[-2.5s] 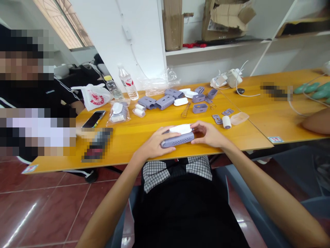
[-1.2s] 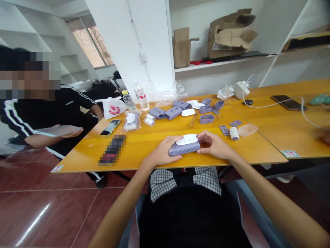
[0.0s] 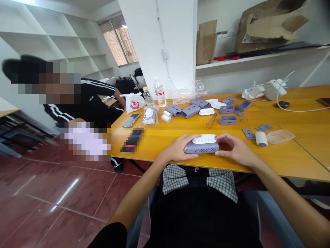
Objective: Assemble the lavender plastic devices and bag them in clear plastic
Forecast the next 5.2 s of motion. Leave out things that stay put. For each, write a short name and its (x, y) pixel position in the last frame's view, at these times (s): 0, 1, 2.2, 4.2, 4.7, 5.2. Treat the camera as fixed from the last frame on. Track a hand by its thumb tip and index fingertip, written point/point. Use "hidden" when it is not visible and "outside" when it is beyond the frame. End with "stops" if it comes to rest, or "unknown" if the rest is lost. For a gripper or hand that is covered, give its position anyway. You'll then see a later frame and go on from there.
lavender device with white brush top: (202, 145) (203, 146) (202, 147) (207, 132) (202, 136) (200, 138)
left hand: (199, 158)/(202, 137) (199, 159)/(203, 138) (214, 147)/(218, 143) unknown
right hand: (214, 153)/(215, 142) (214, 154)/(216, 142) (210, 158)/(209, 131) (215, 135)/(223, 124) (206, 143)/(212, 126) (205, 147)/(212, 135)

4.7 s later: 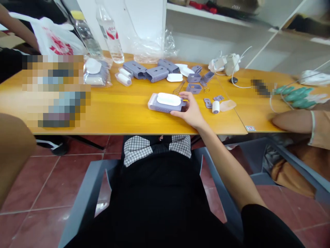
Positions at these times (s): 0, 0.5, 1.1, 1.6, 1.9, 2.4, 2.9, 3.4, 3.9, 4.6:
right hand: (169, 111)/(177, 92) (169, 115)/(176, 102) (168, 115)/(172, 98) (169, 114)/(168, 99) (169, 115)/(172, 96) (169, 113)/(172, 94) (169, 114)/(172, 98) (169, 115)/(172, 97) (170, 113)/(170, 98) (188, 106)/(193, 93)

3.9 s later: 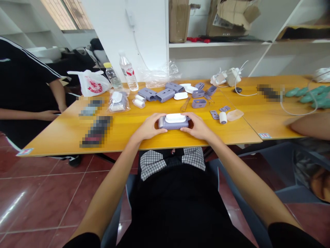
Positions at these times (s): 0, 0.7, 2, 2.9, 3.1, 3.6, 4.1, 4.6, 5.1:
lavender device with white brush top: (174, 122) (175, 120) (170, 114) stops
small lavender slotted plate: (214, 115) hidden (190, 124) (185, 131) (186, 131) (186, 130) (186, 131) stops
metal wire spring: (185, 105) (185, 105) (185, 105) hidden hidden (186, 108) (190, 118) (191, 123) (192, 122)
left hand: (167, 130)/(167, 116) (168, 129)/(168, 115) (180, 132)/(183, 127) (180, 133)/(180, 136) (181, 133)/(181, 135) (181, 134)/(182, 133) (182, 135)/(185, 133) stops
right hand: (180, 129)/(179, 116) (196, 121)/(200, 109) (196, 123)/(189, 121) (191, 109)/(183, 105) (189, 109)/(184, 108) (190, 116)/(191, 115) (190, 124)/(194, 115) (191, 132)/(189, 120) (190, 135)/(188, 123)

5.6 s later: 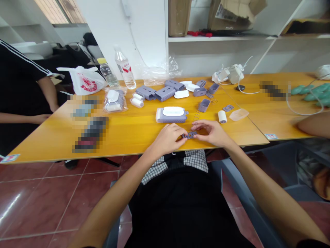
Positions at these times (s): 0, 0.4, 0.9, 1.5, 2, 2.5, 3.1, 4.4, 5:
metal wire spring: (195, 121) (196, 120) (194, 119) (196, 119) (191, 127) (193, 120) (188, 121) (184, 119) (185, 119)

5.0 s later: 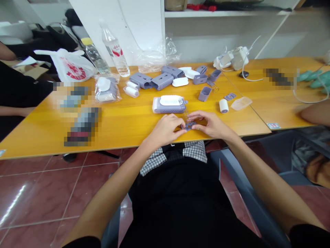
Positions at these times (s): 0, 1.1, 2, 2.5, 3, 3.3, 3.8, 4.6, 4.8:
metal wire spring: (184, 109) (203, 112) (205, 114) (205, 113) (203, 110) (204, 110) (206, 110) (198, 110) (199, 113)
right hand: (190, 128)/(186, 118) (191, 128)/(187, 125) (189, 129)/(188, 125) (187, 127)/(187, 122) (187, 126)/(188, 123) (187, 126)/(187, 122) (189, 127)/(189, 121) (187, 127)/(189, 124) (187, 127)/(190, 124)

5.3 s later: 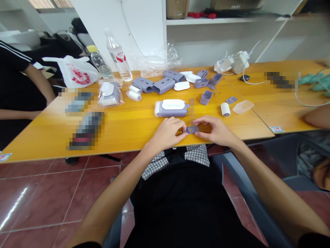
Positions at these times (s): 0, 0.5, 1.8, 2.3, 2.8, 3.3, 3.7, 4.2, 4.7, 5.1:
right hand: (194, 132)/(192, 125) (195, 129)/(194, 129) (191, 134)/(192, 128) (190, 136)/(194, 130) (190, 136)/(194, 130) (190, 136)/(195, 131) (190, 136)/(193, 128) (191, 137)/(199, 131) (192, 136)/(202, 134) (190, 137)/(202, 134)

